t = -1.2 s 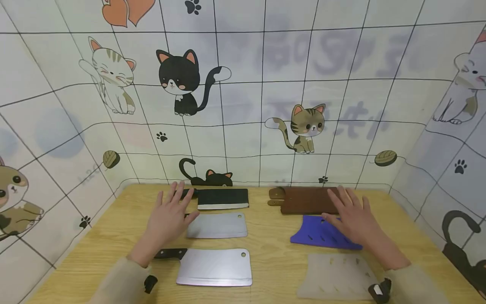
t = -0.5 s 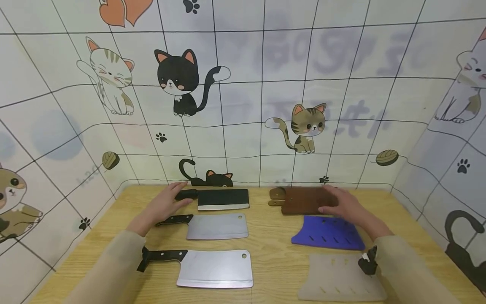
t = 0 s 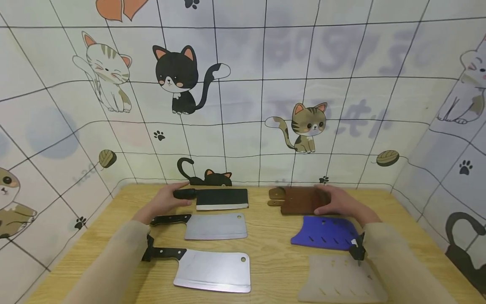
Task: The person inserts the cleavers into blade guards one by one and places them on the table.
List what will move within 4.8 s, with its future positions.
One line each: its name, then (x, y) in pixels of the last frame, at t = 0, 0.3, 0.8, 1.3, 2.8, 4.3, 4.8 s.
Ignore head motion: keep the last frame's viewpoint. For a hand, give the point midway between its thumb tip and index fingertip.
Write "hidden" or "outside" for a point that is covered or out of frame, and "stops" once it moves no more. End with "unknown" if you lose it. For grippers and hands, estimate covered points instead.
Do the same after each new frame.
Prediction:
black-bladed cleaver: (216, 198) (216, 198) (216, 197) (215, 198) (217, 199) (236, 198) (243, 199)
brown leather blade sheath: (307, 200) (307, 200) (306, 201) (306, 201) (306, 202) (288, 201) (283, 201)
left hand: (193, 193) (194, 193) (195, 194) (193, 194) (195, 194) (218, 191) (226, 192)
right hand: (317, 199) (315, 201) (314, 201) (314, 202) (316, 204) (298, 200) (294, 201)

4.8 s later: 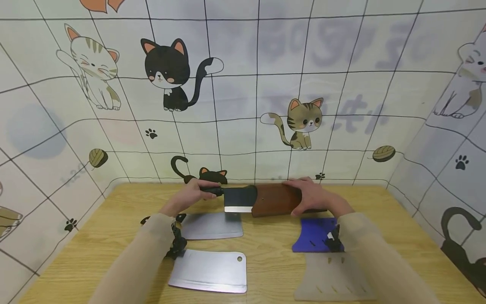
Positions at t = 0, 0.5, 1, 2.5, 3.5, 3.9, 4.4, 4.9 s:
brown leather blade sheath: (279, 199) (271, 198) (270, 194) (275, 196) stops
left hand: (221, 191) (230, 189) (238, 187) (207, 190) (171, 215) (169, 218) stops
right hand: (290, 198) (282, 197) (279, 194) (300, 205) (335, 232) stops

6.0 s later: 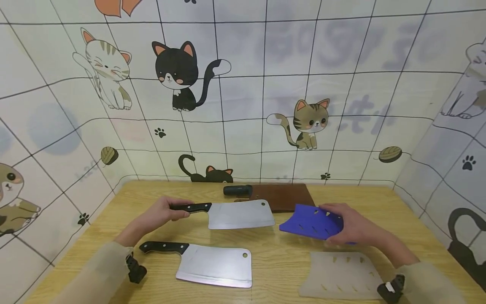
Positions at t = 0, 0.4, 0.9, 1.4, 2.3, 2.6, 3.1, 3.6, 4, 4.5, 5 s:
silver cleaver with black handle: (230, 215) (233, 208) (233, 208) (234, 208) (236, 218) (233, 219) (234, 229) (239, 221) (240, 220) (240, 227) (244, 225)
blue plastic blade guard: (316, 222) (307, 225) (301, 228) (299, 226) (303, 222) (301, 223) (301, 233) (299, 226) (296, 224) (297, 231) (295, 228)
left hand: (195, 211) (197, 207) (197, 206) (198, 208) (199, 215) (197, 213) (199, 215) (205, 211) (206, 209) (206, 216) (211, 216)
right hand: (326, 224) (317, 225) (311, 229) (309, 226) (313, 223) (312, 223) (311, 228) stops

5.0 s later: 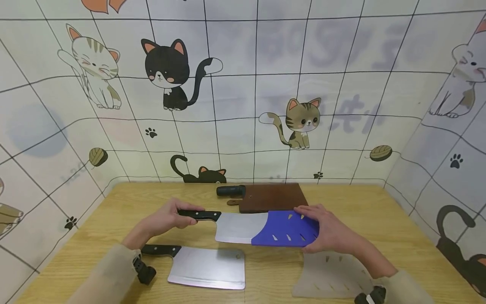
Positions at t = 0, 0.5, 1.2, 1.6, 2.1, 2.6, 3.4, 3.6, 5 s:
silver cleaver with black handle: (236, 226) (244, 223) (244, 225) (246, 224) (246, 223) (248, 223) (250, 216) (250, 216) (254, 224)
blue plastic blade guard: (288, 229) (283, 226) (282, 230) (280, 227) (280, 226) (281, 225) (279, 222) (279, 221) (279, 229)
left hand: (203, 218) (213, 215) (212, 218) (215, 218) (217, 217) (220, 218) (227, 215) (228, 215) (224, 224)
right hand: (300, 230) (295, 227) (294, 229) (293, 228) (293, 227) (294, 227) (291, 222) (292, 222) (289, 232)

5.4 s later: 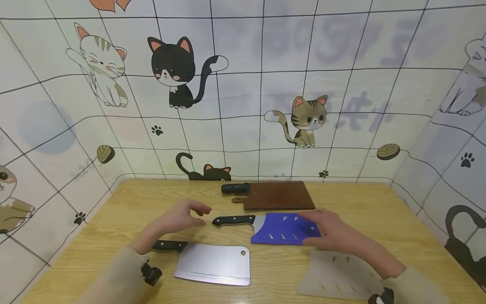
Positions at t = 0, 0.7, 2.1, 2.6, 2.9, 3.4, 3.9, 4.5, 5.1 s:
silver cleaver with black handle: (203, 263) (203, 263) (212, 270) (226, 247) (231, 230) (230, 228) (232, 230) (233, 229) (233, 250)
translucent white blade guard: (340, 274) (340, 274) (341, 275) (324, 262) (315, 252) (309, 253) (308, 252) (308, 247) (307, 257)
left hand: (211, 218) (173, 240) (173, 257) (187, 241) (192, 229) (191, 227) (193, 229) (194, 230) (196, 235)
right hand: (303, 229) (344, 257) (347, 277) (333, 263) (324, 253) (317, 255) (317, 254) (320, 247) (322, 255)

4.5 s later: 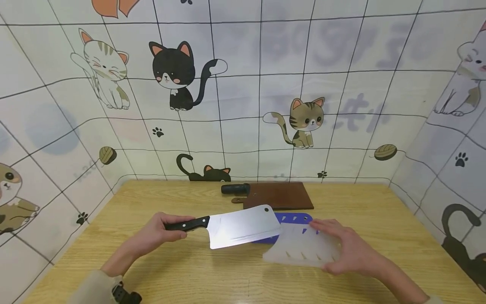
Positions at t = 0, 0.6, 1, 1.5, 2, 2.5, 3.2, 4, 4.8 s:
silver cleaver with black handle: (232, 228) (232, 249) (243, 242) (242, 253) (250, 249) (253, 249) (260, 246) (262, 248) (267, 264)
translucent white blade guard: (305, 246) (304, 254) (303, 248) (299, 259) (296, 251) (291, 255) (286, 250) (285, 251) (293, 268)
left hand: (194, 229) (196, 234) (205, 232) (207, 238) (213, 239) (217, 240) (231, 238) (236, 241) (235, 259)
right hand: (317, 245) (319, 253) (318, 249) (315, 258) (313, 252) (308, 255) (299, 250) (299, 252) (304, 268)

